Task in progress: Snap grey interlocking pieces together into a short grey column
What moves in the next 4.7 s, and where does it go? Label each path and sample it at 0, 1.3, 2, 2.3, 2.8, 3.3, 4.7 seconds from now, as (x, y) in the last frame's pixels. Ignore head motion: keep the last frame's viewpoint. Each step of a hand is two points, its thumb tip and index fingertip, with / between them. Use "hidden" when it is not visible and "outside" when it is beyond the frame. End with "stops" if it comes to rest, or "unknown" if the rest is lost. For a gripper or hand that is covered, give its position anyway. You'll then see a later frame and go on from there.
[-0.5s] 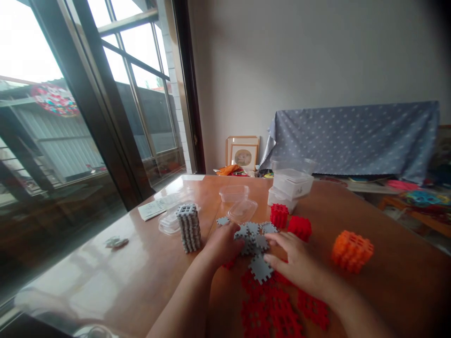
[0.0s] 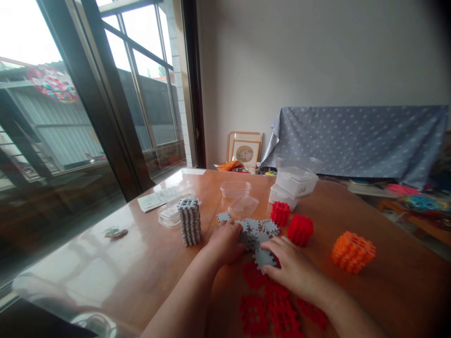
grey interlocking piece: (264, 257) (267, 239) (270, 243) (273, 243) (276, 242) (278, 242) (260, 244)
left hand: (244, 248)/(245, 238) (261, 233)/(266, 231) (249, 230)/(251, 227) (238, 243)/(240, 246) unknown
right hand: (267, 266)/(260, 250) (274, 233)/(271, 229) (274, 236)/(270, 233) (277, 238)/(274, 235) (280, 235)/(276, 233) (283, 234)/(278, 231) (271, 238)/(261, 231)

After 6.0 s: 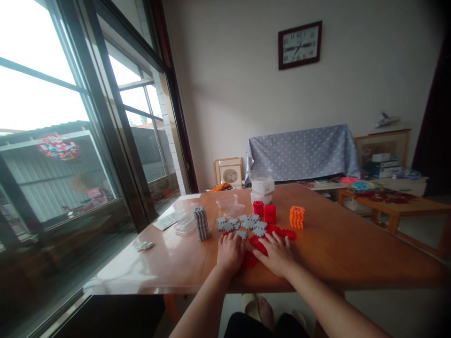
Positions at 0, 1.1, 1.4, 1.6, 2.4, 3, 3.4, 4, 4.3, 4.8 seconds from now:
grey interlocking piece: (261, 225) (261, 225) (261, 225) (261, 225) (260, 227) (240, 236) (237, 238) stops
left hand: (243, 242)/(242, 243) (223, 245)/(224, 242) (237, 240)/(241, 229) (240, 241)/(242, 233) (235, 247)/(235, 235) (230, 245)/(231, 232) unknown
right hand: (255, 251)/(258, 240) (261, 246)/(261, 240) (263, 230)/(261, 226) (266, 230)/(263, 226) (262, 228)/(262, 228) (247, 239)/(241, 230) (245, 243)/(239, 231) (245, 242)/(240, 234) (255, 228)/(252, 225) (267, 225)/(267, 228)

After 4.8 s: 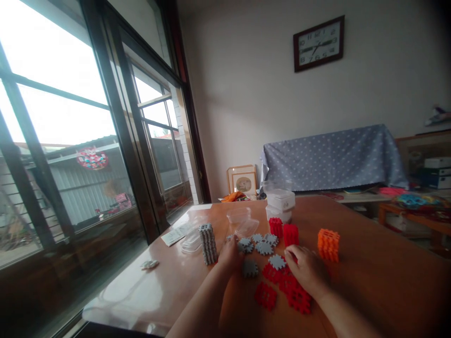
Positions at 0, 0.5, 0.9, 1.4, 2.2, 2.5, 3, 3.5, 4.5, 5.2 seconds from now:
grey interlocking piece: (240, 247) (242, 247) (249, 264) (249, 264) (250, 267) (250, 267) (250, 267) (250, 267) hidden hidden
grey interlocking piece: (248, 248) (248, 248) (248, 248) (248, 248) (248, 248) (248, 248) (247, 246) (249, 246) (249, 264) (250, 264)
left hand: (241, 256)/(239, 241) (243, 257)/(243, 245) (249, 275)/(251, 260) (248, 278)/(251, 259) (242, 266)/(244, 253) (240, 251)/(243, 244) (250, 245)/(249, 239) (245, 252)/(247, 242) (248, 277)/(250, 259) (252, 274)/(249, 255)

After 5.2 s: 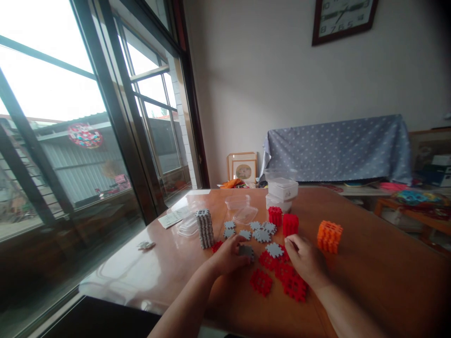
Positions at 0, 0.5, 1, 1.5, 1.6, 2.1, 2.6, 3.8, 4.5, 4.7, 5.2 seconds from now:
grey interlocking piece: (275, 250) (275, 250) (274, 250) (260, 241) (257, 240) (266, 224) (245, 250) stops
left hand: (248, 260)/(246, 242) (234, 244)/(236, 243) (232, 245)/(235, 245) (231, 250)/(235, 247) (232, 251)/(235, 247) (233, 252)/(237, 248) (233, 254)/(237, 247) (234, 253)/(237, 247) (242, 239)/(245, 235) (257, 239)/(261, 229) (266, 240)/(268, 232)
right hand: (288, 241)/(287, 246) (286, 240)/(284, 242) (283, 257)/(268, 244) (262, 249)/(258, 236) (258, 249)/(255, 236) (262, 229)/(262, 222) (248, 260)/(243, 242) unknown

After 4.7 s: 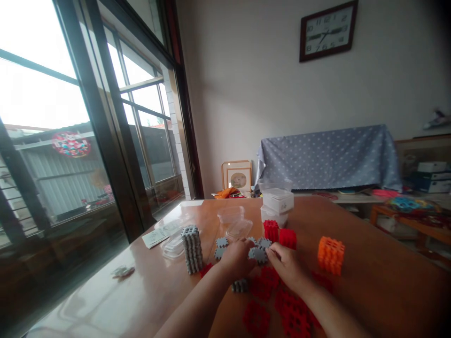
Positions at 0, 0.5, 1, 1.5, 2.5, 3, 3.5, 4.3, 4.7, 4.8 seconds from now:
grey interlocking piece: (257, 253) (260, 252) (237, 255) (236, 272) (238, 273) (238, 273) (238, 273) (238, 273) hidden hidden
grey interlocking piece: (220, 253) (220, 253) (220, 253) (220, 253) (221, 251) (222, 250) (224, 254) (232, 252) (237, 270) (238, 270)
left hand: (251, 262)/(256, 249) (263, 261)/(264, 251) (239, 264)/(242, 252) (235, 287)/(239, 265) (224, 252)/(228, 244) (228, 254)/(225, 248) (232, 262)/(231, 256) (231, 262)/(233, 253) (235, 282)/(239, 270) (236, 285)/(240, 271)

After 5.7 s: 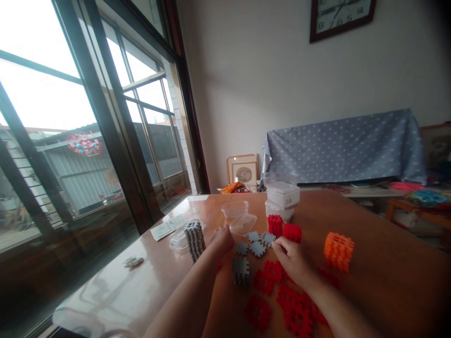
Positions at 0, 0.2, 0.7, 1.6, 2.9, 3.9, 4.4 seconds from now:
grey interlocking piece: (227, 236) (227, 237) (228, 242) (240, 264) (240, 266) (240, 265) (237, 264)
right hand: (274, 244)/(278, 254) (273, 244)/(279, 255) (273, 244)/(278, 254) (273, 246)/(277, 255) (252, 277)/(253, 272) (251, 273)/(252, 274) (269, 254)/(266, 253)

